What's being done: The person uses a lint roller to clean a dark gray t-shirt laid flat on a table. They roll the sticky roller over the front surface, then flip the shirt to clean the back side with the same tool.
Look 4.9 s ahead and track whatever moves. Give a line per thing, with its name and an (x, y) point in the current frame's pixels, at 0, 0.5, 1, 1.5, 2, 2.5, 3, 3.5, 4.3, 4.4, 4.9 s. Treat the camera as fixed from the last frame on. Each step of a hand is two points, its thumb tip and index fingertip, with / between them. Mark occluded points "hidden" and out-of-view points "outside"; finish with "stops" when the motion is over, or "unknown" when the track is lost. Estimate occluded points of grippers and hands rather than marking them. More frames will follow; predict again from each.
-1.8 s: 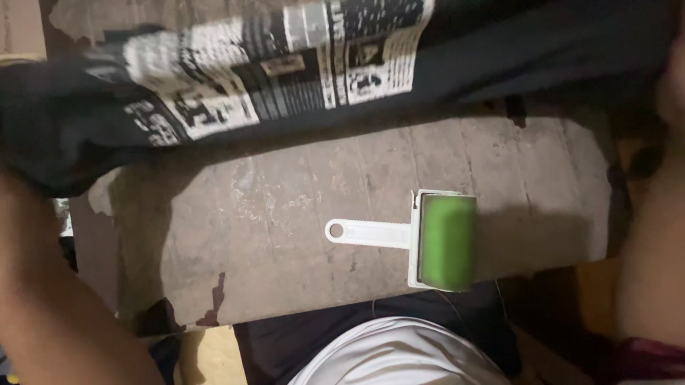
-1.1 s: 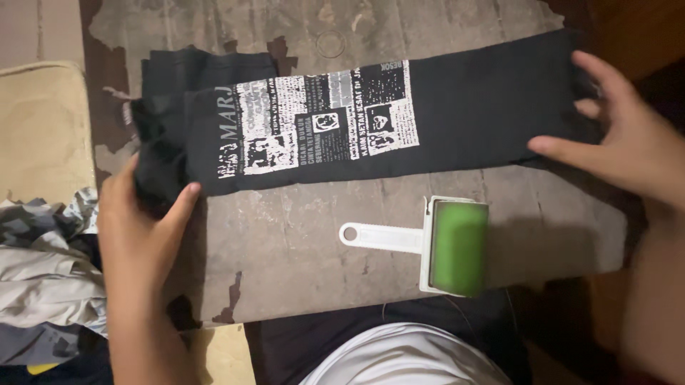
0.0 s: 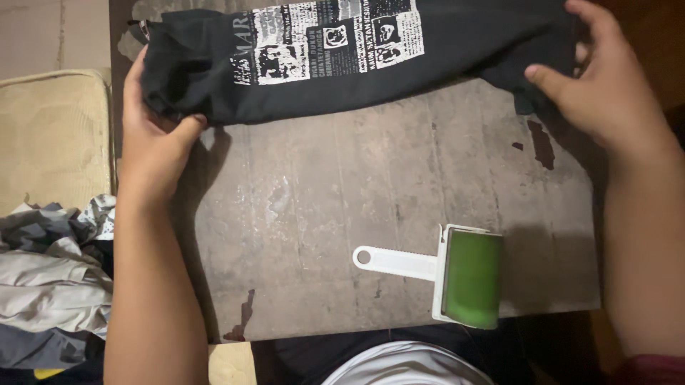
dark gray printed t-shirt: (353, 48) (360, 55) (350, 72) (354, 52) (358, 62) (351, 81) (349, 93) (348, 2) (364, 122) (364, 124) (362, 140)
left hand: (200, 116)/(153, 54) (140, 66)/(131, 43) (161, 80)/(150, 70) (116, 60)/(93, 43) (81, 64)/(101, 57) (72, 70)/(91, 69) (160, 83)/(175, 81) outside (153, 186)/(151, 169) (160, 203)/(151, 180) (277, 269)/(239, 230)
right hand: (532, 72)/(573, 10) (624, 33)/(650, 8) (524, 71)/(549, 20) (613, 34)/(627, 7) (634, 36)/(644, 28) (627, 39)/(624, 35) (489, 64)/(485, 56) outside (575, 160)/(589, 114) (572, 168)/(595, 116) (456, 301)/(465, 245)

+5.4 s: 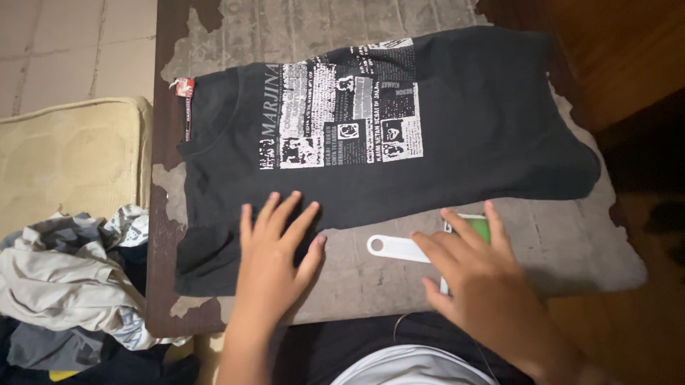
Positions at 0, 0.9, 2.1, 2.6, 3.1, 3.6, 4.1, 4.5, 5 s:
dark gray printed t-shirt: (369, 139) (366, 153) (360, 149) (361, 136) (363, 147) (361, 148) (368, 125) (358, 121) (356, 118)
green lint roller with white handle: (449, 255) (453, 241) stops
left hand: (322, 242)/(313, 207) (252, 102)/(243, 61) (267, 110)/(261, 80) (249, 90)/(237, 78) (277, 93)/(268, 100) (273, 104)/(269, 90) outside (309, 99)/(283, 55) (302, 199)/(272, 162)
right hand: (425, 282)/(415, 238) (474, 67)/(469, 30) (470, 84)/(480, 59) (480, 63)/(488, 55) (487, 77)/(499, 71) (515, 74)/(513, 54) (561, 6)/outside (511, 29)/outside (516, 175)/(541, 129)

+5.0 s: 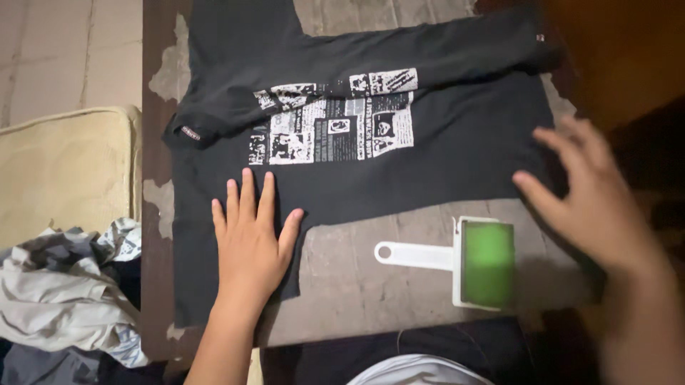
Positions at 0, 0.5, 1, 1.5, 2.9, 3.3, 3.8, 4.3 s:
dark gray printed t-shirt: (353, 126) (357, 142) (384, 168) (384, 168) (384, 168) (372, 164) (368, 172) (368, 153)
green lint roller with white handle: (462, 261) (462, 261) (462, 261) (578, 258) (644, 227) (562, 86) (516, 62) (506, 17)
left hand: (299, 213)/(266, 175) (297, 225)/(266, 187) (312, 233)/(297, 197) (364, 235)/(366, 218) (305, 238)/(300, 219) (278, 92)/(256, 73) (273, 71)/(251, 47) (268, 32)/(248, 8)
right hand: (521, 183)/(546, 136) (557, 189)/(545, 182) (419, 281)/(411, 243) (507, 261)/(499, 228) (562, 235)/(574, 212) (487, 94)/(500, 85) (479, 61)/(478, 70) (475, 17)/(471, 23)

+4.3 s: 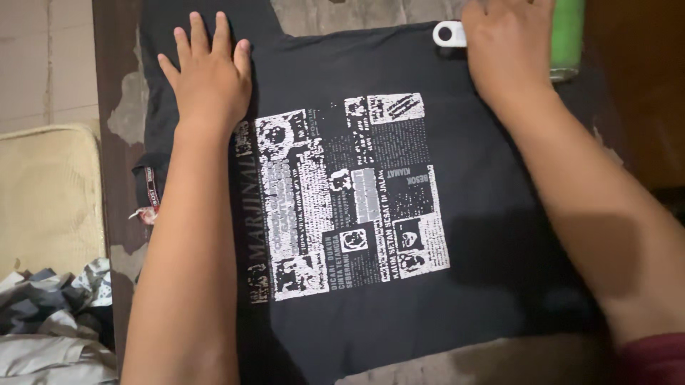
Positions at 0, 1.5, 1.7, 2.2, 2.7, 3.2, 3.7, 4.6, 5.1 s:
dark gray printed t-shirt: (364, 198) (370, 221) (368, 221) (361, 212) stops
green lint roller with white handle: (530, 35) (493, 281) (493, 281) (493, 281) (493, 281) (493, 281) (482, 251) (521, 215) (536, 180)
left hand: (243, 46)/(217, 15) (345, 278)/(313, 232) (344, 287)/(313, 239) (348, 297)/(310, 248) (328, 288)/(296, 243) (372, 246)/(362, 201) (433, 132)/(448, 108) (490, 71)/(495, 35) (408, 119)/(392, 78)
right hand: (489, 28)/(484, 35) (541, 259)/(564, 214) (541, 263)/(568, 218) (563, 258)/(599, 214) (572, 280)/(593, 239) (462, 345)/(436, 322) (443, 325)/(429, 301) (512, 280)/(523, 259) (522, 211)/(551, 208)

